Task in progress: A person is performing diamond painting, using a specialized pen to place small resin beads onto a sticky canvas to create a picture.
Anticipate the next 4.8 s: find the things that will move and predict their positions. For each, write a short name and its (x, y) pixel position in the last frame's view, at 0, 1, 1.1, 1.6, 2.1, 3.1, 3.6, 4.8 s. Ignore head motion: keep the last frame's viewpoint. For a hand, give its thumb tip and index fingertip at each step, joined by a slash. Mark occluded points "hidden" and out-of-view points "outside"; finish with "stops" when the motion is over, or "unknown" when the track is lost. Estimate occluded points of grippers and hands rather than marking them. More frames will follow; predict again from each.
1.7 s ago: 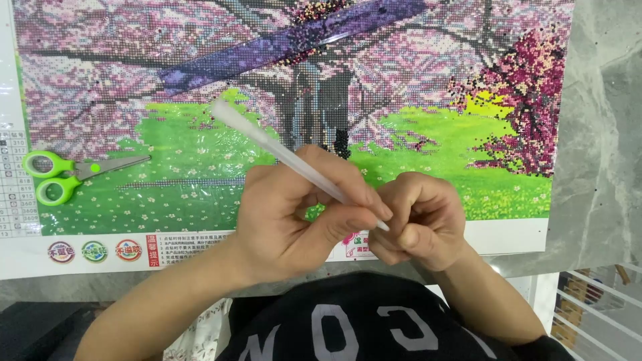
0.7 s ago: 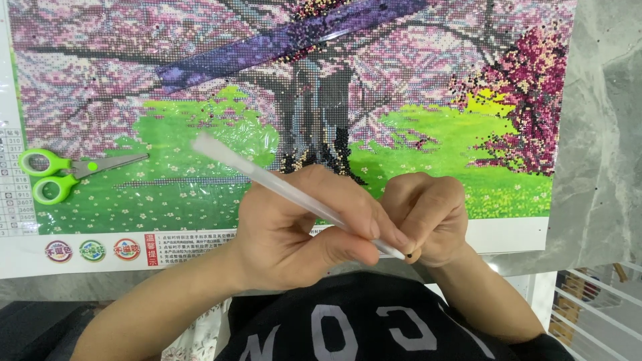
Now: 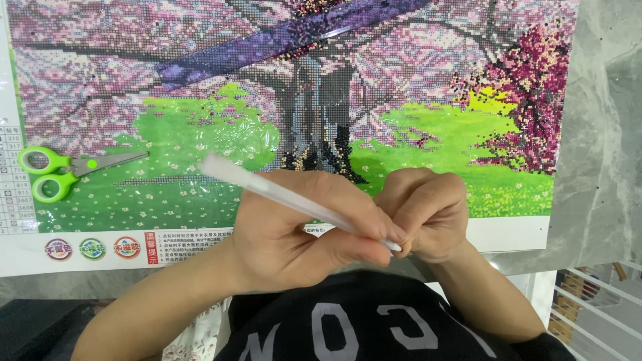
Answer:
translucent white diamond painting pen: (300, 205) (269, 77) (273, 55) (318, 61) (330, 75) (313, 69) (301, 64) (282, 58)
left hand: (383, 254)/(386, 233) (329, 119)/(325, 118) (326, 89)/(321, 92) (350, 96)/(335, 96) (357, 101)/(340, 102) (350, 93)/(335, 93) (342, 88)/(329, 90) (328, 81)/(321, 82)
right hand: (401, 246)/(396, 244) (509, 164)/(454, 196) (550, 132)/(480, 178) (500, 77)/(458, 107) (433, 124)/(443, 113) (367, 153)/(356, 125) (365, 152)/(354, 127) (413, 140)/(410, 70)

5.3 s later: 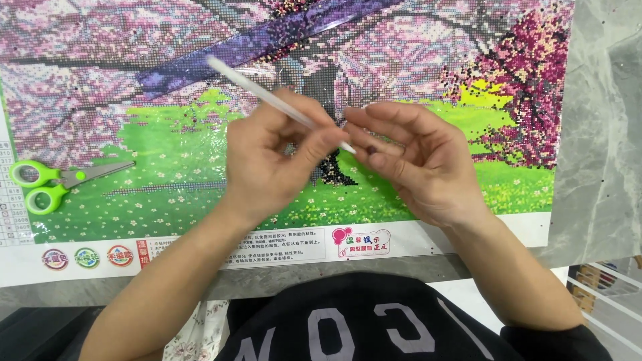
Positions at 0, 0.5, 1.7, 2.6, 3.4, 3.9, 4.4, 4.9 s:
translucent white diamond painting pen: (282, 105) (309, 130) (291, 107) (142, 129) (239, 206) (239, 196) (239, 169) (218, 136)
left hand: (338, 131)/(338, 131) (356, 161)/(349, 153) (341, 138)/(333, 139) (190, 131)/(184, 134) (315, 199)/(315, 183) (322, 186)/(320, 170) (323, 180)/(323, 159) (304, 156)/(309, 151)
right hand: (372, 161)/(370, 114) (361, 172)/(358, 126) (360, 207)/(353, 203) (276, 223)/(248, 199) (396, 188)/(366, 162) (391, 191)/(365, 163) (382, 192)/(358, 162) (450, 152)/(421, 136)

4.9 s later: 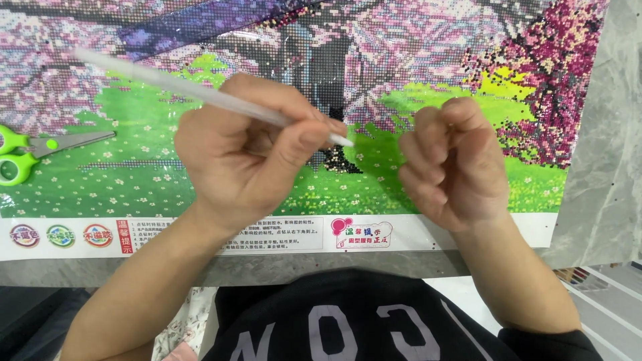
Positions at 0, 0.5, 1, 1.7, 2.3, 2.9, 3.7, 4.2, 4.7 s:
translucent white diamond painting pen: (215, 98) (240, 47) (312, 53) (319, 56) (291, 89) (243, 80) (104, 32) (84, 14) (69, 27)
left hand: (317, 130)/(321, 126) (294, 60)/(289, 61) (352, 77)/(340, 76) (354, 82)/(341, 85) (367, 127)/(369, 119) (332, 133)/(334, 131) (185, 55)/(211, 50) (201, 53)/(222, 52) (181, 55)/(209, 54)
right hand: (480, 139)/(449, 118) (438, 128)/(442, 103) (437, 102)/(433, 97) (419, 108)/(418, 95) (388, 147)/(395, 117) (450, 125)/(451, 101) (323, 20)/(297, 12) outside outside

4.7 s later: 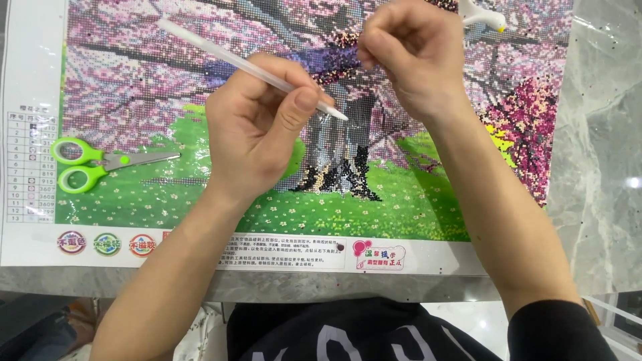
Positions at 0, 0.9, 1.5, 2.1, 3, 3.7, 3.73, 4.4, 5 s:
translucent white diamond painting pen: (254, 70) (258, 52) (199, 53) (226, 51) stops
transparent blue plastic ruler: (323, 60) (320, 60) (322, 72) (347, 200) (347, 172) (356, 160) (357, 159) (356, 154) (352, 154)
left hand: (313, 91)/(317, 93) (283, 65)/(281, 62) (226, 69)/(188, 40) (330, 179)/(326, 131) (294, 160)/(342, 111) (349, 127)/(380, 93) (350, 121)/(382, 91) (330, 162)/(331, 121) (350, 172)/(352, 150)
right hand: (360, 33)/(364, 45) (368, 58)/(379, 60) (402, 82)/(394, 28) (406, 199)/(402, 179) (376, 174)/(392, 171) (375, 156)/(393, 157) (376, 157)/(392, 156) (382, 170)/(403, 146) (381, 165)/(393, 154)

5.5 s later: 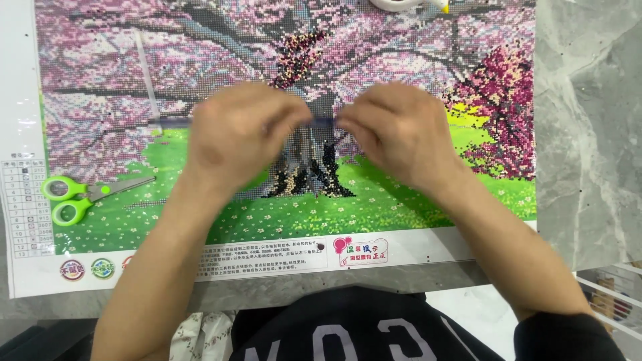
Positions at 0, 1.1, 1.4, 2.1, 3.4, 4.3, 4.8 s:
transparent blue plastic ruler: (305, 121) (249, 85) (233, 79) (220, 88) stops
left hand: (307, 105)/(301, 110) (276, 45)/(267, 56) (241, 35)/(244, 41) (226, 41)/(225, 32) (330, 138)/(332, 132) (324, 129)/(321, 139) (326, 130)/(317, 137)
right hand: (334, 117)/(342, 117) (305, 84)/(308, 31) (346, 163)/(343, 153) (351, 175)/(345, 156) (362, 178)/(355, 170) (356, 185)/(364, 181) (355, 184)/(368, 184)

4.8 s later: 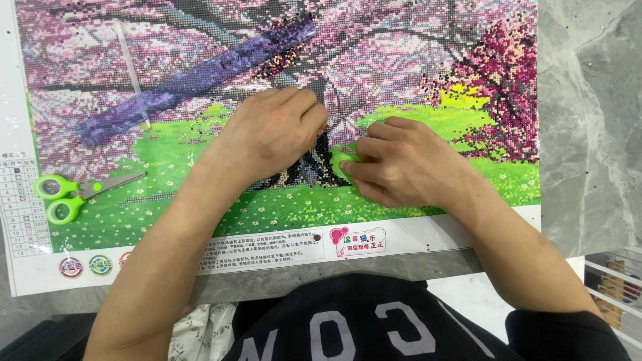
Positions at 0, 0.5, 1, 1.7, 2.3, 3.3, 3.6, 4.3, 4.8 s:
left hand: (316, 118)/(307, 126) (262, 40)/(250, 47) (301, 115)/(303, 117) (257, 61)/(263, 77) (310, 119)/(312, 124) (307, 95)/(315, 78) (307, 124)/(321, 123) (312, 79)/(304, 113) (263, 81)/(258, 70)
right hand: (348, 173)/(361, 173) (351, 179)/(371, 179) (347, 165)/(362, 168) (346, 172)/(358, 172) (357, 167)/(355, 171) (349, 162)/(358, 169) (360, 152)/(368, 167) (365, 150)/(371, 166) (366, 150)/(365, 165)

